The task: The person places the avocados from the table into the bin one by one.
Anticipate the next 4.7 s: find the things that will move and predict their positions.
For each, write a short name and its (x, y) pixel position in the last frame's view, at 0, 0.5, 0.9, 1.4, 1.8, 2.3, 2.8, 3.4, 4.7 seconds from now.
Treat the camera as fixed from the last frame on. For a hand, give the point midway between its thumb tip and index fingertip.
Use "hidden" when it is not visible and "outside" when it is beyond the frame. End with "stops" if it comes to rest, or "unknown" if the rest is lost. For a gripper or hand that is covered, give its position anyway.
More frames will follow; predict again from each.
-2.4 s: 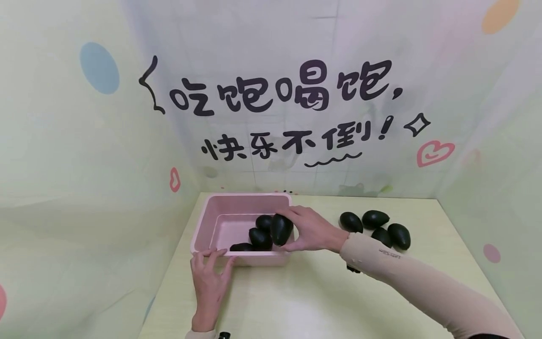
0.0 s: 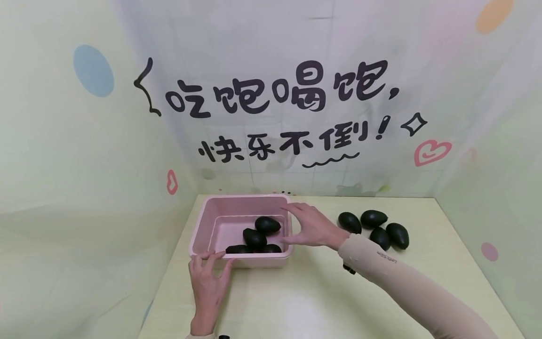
right hand: (273, 222) (282, 221) (288, 223) (297, 223) (306, 223) (313, 225) (322, 226) (330, 225) (338, 221)

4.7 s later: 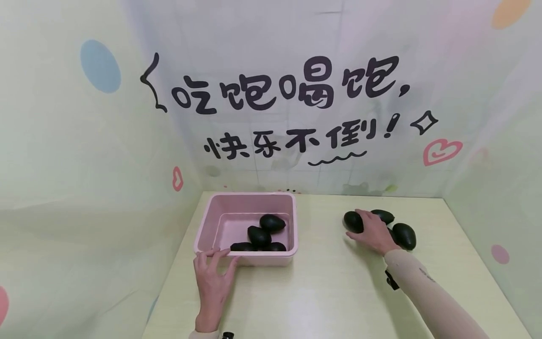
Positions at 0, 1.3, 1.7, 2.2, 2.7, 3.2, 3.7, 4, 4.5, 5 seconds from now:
dark green avocado: (354, 222) (354, 221) (354, 221) (355, 221) (355, 220) (351, 218) (345, 217) (343, 217) (339, 216) (334, 217)
right hand: (344, 220) (345, 221) (346, 220) (346, 220) (346, 218) (342, 216) (336, 215) (334, 214) (330, 214) (326, 215)

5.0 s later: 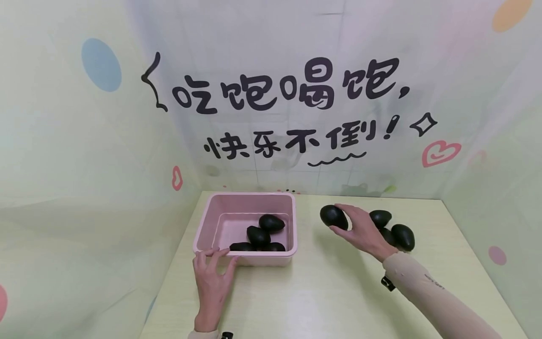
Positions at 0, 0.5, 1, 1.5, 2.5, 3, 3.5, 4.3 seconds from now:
dark green avocado: (334, 218) (330, 219) (328, 223) (326, 227) (318, 231) (312, 229) (302, 225) (287, 223)
right hand: (325, 216) (321, 217) (318, 221) (315, 225) (308, 230) (301, 228) (290, 225) (275, 223)

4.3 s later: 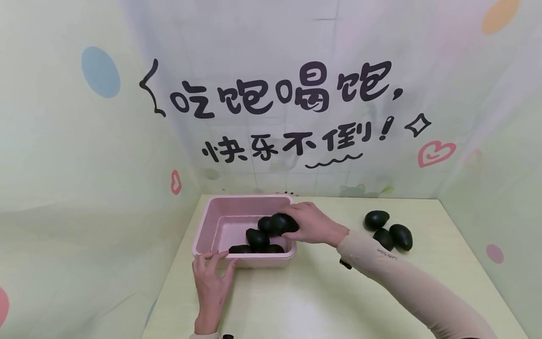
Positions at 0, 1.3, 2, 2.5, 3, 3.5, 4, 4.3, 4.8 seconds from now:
dark green avocado: (285, 224) (279, 235) stops
right hand: (273, 224) (279, 221) (292, 214) (299, 214) (304, 218) (314, 222) (321, 225) (326, 226) (333, 227)

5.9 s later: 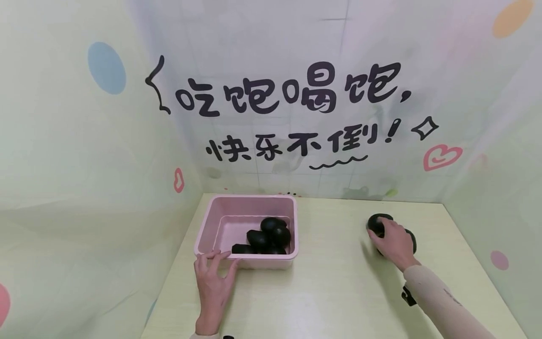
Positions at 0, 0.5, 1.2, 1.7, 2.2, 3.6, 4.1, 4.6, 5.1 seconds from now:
dark green avocado: (387, 242) (387, 242) (385, 245) (384, 245) (385, 245) (381, 230) (373, 227) (366, 224) (359, 221)
right hand: (366, 225) (381, 226) (381, 233) (375, 241) (376, 244) (370, 230) (362, 227) (355, 225) (349, 223)

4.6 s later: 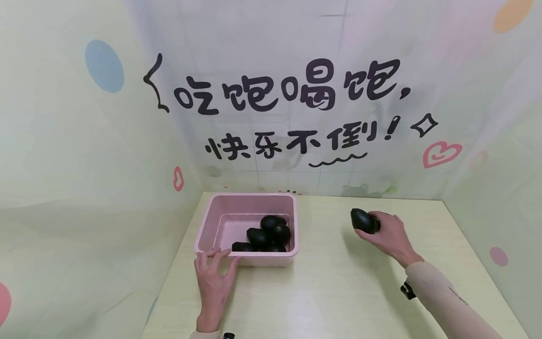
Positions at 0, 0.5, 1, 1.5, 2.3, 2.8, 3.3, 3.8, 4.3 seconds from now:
dark green avocado: (365, 221) (359, 218) (353, 216) (343, 215) (330, 218) (321, 219) (311, 218) (296, 215) (282, 214)
right hand: (355, 223) (349, 220) (343, 218) (335, 216) (321, 219) (313, 220) (303, 219) (288, 215) (271, 216)

